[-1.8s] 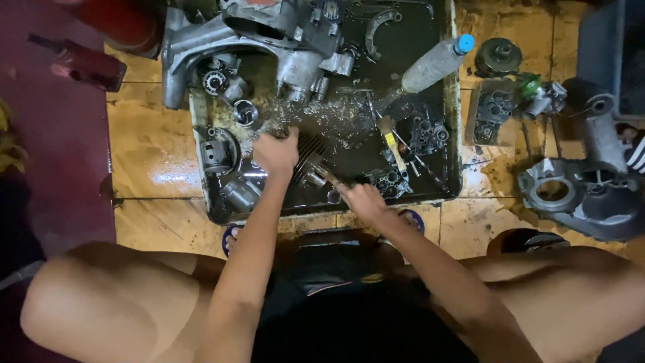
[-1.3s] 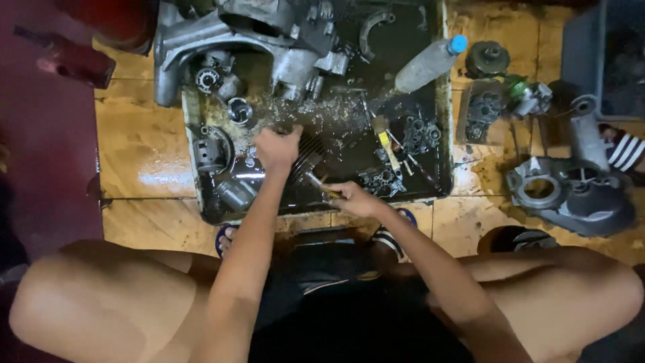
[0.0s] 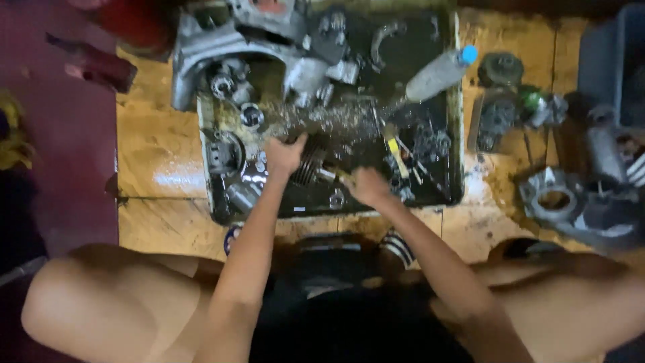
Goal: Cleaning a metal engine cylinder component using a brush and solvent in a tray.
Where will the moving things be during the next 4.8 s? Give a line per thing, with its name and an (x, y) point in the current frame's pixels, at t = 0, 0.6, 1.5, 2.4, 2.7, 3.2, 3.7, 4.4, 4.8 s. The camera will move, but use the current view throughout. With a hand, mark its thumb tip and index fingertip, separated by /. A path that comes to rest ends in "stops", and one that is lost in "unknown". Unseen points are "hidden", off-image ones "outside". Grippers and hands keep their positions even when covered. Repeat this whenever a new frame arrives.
dark finned engine cylinder: (309, 161) (309, 160) (310, 152) (309, 155) (307, 154) (301, 152) (301, 153) (288, 156) (286, 157)
small wooden-handled paintbrush: (334, 174) (328, 180) (386, 137) (395, 163) hidden hidden hidden hidden hidden
plastic bottle with blue cap: (439, 74) (439, 74) (439, 74) (396, 137) (366, 143) (361, 155) (367, 151) (357, 146) (350, 147)
left hand: (301, 137)/(284, 141) (300, 136)/(290, 144) (281, 137)/(273, 146) (281, 142)/(279, 153) (285, 138)/(277, 145) (287, 138)/(276, 144) (287, 134)/(277, 143) (268, 131)/(256, 145) (265, 132)/(267, 138)
right hand: (346, 184)/(355, 191) (337, 186)/(346, 194) (376, 155)/(384, 145) (392, 144)/(376, 125) (363, 149)/(353, 134) (359, 172)/(348, 149) (361, 166)/(348, 146) (352, 163)/(341, 142) (345, 162)/(343, 147)

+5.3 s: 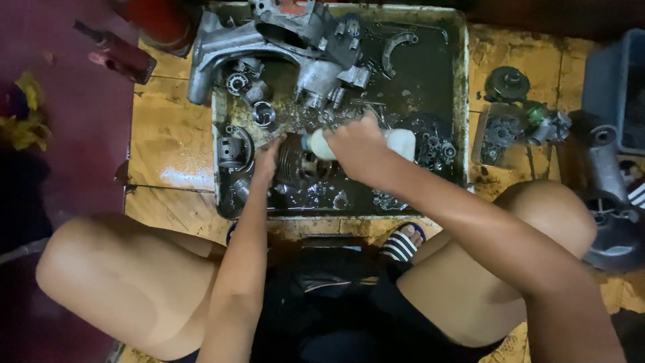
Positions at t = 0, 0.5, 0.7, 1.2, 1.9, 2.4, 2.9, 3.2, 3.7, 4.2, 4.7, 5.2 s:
dark finned engine cylinder: (299, 161) (293, 161) (295, 165) (306, 159) (314, 163) (314, 157) (302, 154) (291, 160) (288, 159) (289, 162) (290, 165) (300, 162)
plastic bottle with blue cap: (358, 144) (341, 156) (341, 146) (352, 158) (357, 152) (374, 164) (377, 172) (367, 167) (389, 92) (424, 73) (428, 86) (424, 85)
left hand: (283, 138)/(279, 142) (284, 133)/(268, 143) (284, 139)/(282, 143) (302, 135)/(296, 136) (304, 138)/(296, 145) (301, 139)/(286, 147) (274, 136)/(267, 145) (262, 142)/(255, 152) (257, 139)/(247, 154) (259, 148)/(268, 146) (266, 144)/(256, 151) (285, 142)/(275, 149)
right hand: (349, 160)/(336, 140) (336, 166)/(326, 148) (334, 158)/(323, 136) (348, 173)/(346, 158) (357, 165)/(353, 136) (371, 176)/(377, 160) (378, 184)/(374, 160) (372, 179)/(366, 155) (394, 119)/(401, 87) (418, 89)/(441, 56) (411, 90)/(453, 68) (412, 90)/(452, 68)

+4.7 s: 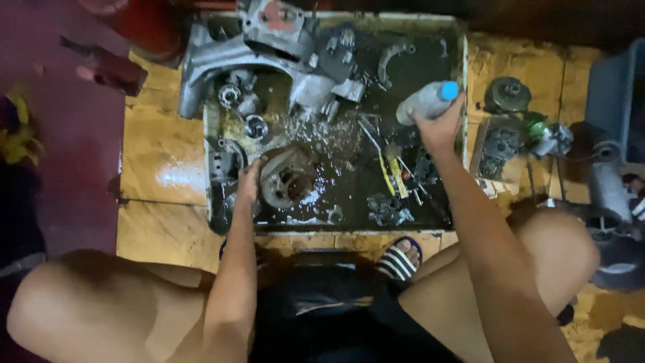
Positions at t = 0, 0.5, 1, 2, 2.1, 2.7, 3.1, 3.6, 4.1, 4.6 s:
dark finned engine cylinder: (287, 177) (297, 177) (305, 179) (314, 168) (312, 162) (304, 153) (313, 150) (341, 142) (350, 119) (360, 122)
left hand: (262, 158)/(252, 163) (281, 157)/(272, 162) (288, 159)/(278, 163) (304, 148)/(294, 162) (307, 147)/(297, 161) (316, 154)/(292, 164) (323, 152)/(294, 163) (348, 149)/(333, 148) (363, 138)/(344, 129) (362, 138)/(339, 116)
right hand: (409, 106)/(452, 84) (410, 105)/(451, 83) (350, 157)/(360, 157) (330, 175)/(339, 172) (331, 169)/(343, 167) (326, 138)/(334, 134) (339, 143)/(347, 137) (365, 143)/(373, 141) (370, 138)/(389, 137) (374, 139)/(390, 144)

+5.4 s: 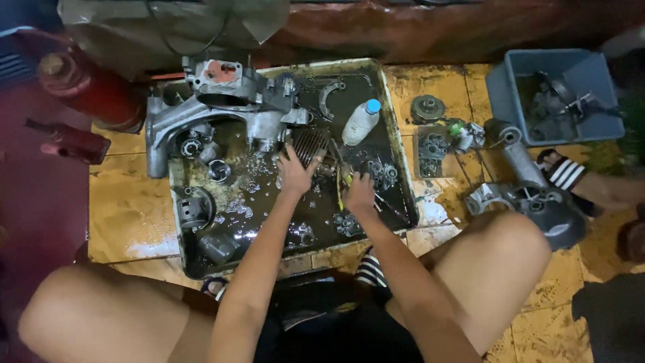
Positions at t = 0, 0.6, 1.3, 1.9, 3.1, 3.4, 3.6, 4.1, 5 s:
small wooden-handled paintbrush: (348, 177) (373, 180) (353, 176) stops
curved metal brake shoe: (210, 205) (210, 205) (210, 205) (210, 205) hidden hidden (223, 193) (293, 168) (275, 183)
metal piston: (192, 209) hidden hidden (193, 197) hidden hidden hidden (188, 172) (188, 172)
left hand: (319, 156)/(290, 147) (265, 169)/(242, 156) (226, 206)/(208, 191) (194, 205)/(177, 190) (215, 218)/(207, 198) (212, 214)/(210, 206) (223, 204)/(218, 199) (268, 202)/(265, 196) (242, 170)/(247, 171)
right hand: (345, 190)/(356, 179) (366, 201)/(377, 180) (354, 188)/(352, 173) (339, 207)/(331, 191) (317, 210)/(312, 195) (315, 209)/(308, 193) (309, 208)/(303, 191) (298, 157)/(287, 156) (298, 169)/(300, 164)

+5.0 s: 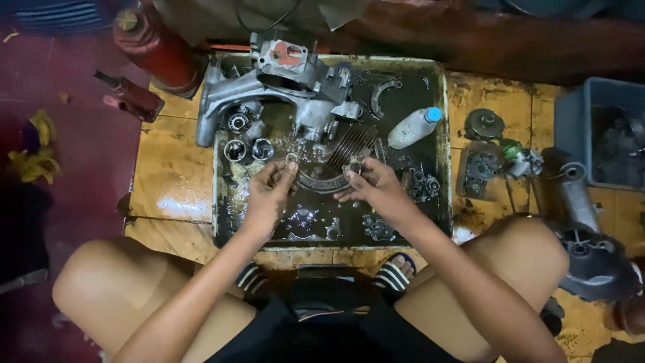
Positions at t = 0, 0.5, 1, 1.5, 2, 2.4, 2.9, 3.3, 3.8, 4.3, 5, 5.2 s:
curved metal brake shoe: (321, 185) (313, 183) (289, 187) (280, 186) (291, 178) (288, 190) (284, 187) (279, 183) (279, 186) (283, 183) (279, 174) (275, 170)
long yellow wire brush: (377, 182) (377, 182) (377, 182) (374, 184) (388, 167) (316, 185) (321, 181) (315, 193) (305, 194) (315, 187) (318, 182) (303, 187)
left hand: (294, 166)/(298, 167) (300, 162)/(307, 163) (266, 156)/(288, 159) (259, 157)/(284, 166) (272, 152)/(291, 166) (276, 152)/(285, 166) (280, 156)/(288, 166) (277, 149)/(280, 161) (276, 153)/(281, 163) (278, 152)/(287, 160) (272, 153)/(284, 165) (269, 155)/(281, 162)
right hand: (348, 175)/(349, 169) (340, 182)/(339, 172) (319, 209)/(312, 210) (368, 191)/(375, 201) (381, 189)/(389, 184) (338, 211)/(341, 209) (345, 211)/(342, 205) (342, 224)/(339, 219) (328, 224)/(328, 220) (337, 217)/(335, 214) (338, 211)/(338, 209) (325, 220)/(322, 217)

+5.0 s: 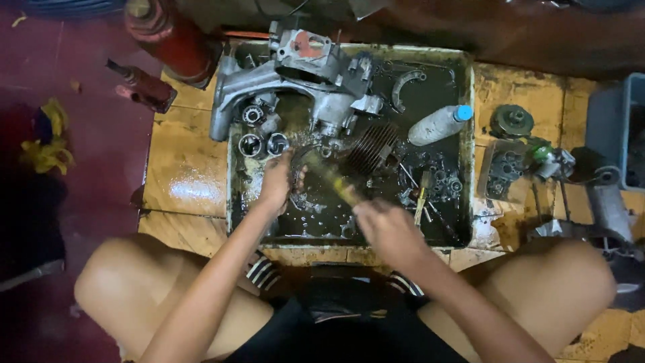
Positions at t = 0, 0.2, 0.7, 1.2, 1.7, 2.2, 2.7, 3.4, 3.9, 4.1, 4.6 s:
curved metal brake shoe: (295, 169) (291, 166) (286, 165) (289, 164) (288, 166) (290, 165) (289, 166) (289, 188) (287, 177) (287, 175) (290, 162)
long yellow wire brush: (338, 182) (323, 188) (321, 177) (324, 172) (339, 157) (331, 169) (316, 179) (332, 186) (326, 184) (332, 177) (334, 171)
left hand: (289, 148)/(301, 161) (286, 150)/(297, 158) (275, 147)/(287, 153) (280, 147)/(291, 153) (279, 145)/(291, 149) (278, 143)/(292, 150) (282, 146)/(291, 153) (292, 152)/(294, 164) (301, 147)/(297, 155) (293, 144)/(306, 161) (280, 136)/(293, 156)
right hand: (358, 213)/(357, 209) (344, 222)/(341, 218) (344, 214)/(341, 208) (344, 204)/(341, 199) (357, 192)/(352, 181) (351, 200)/(345, 186) (344, 213)/(339, 204) (364, 214)/(352, 196) (357, 215)/(352, 209) (357, 207)/(355, 201) (360, 206)/(352, 201)

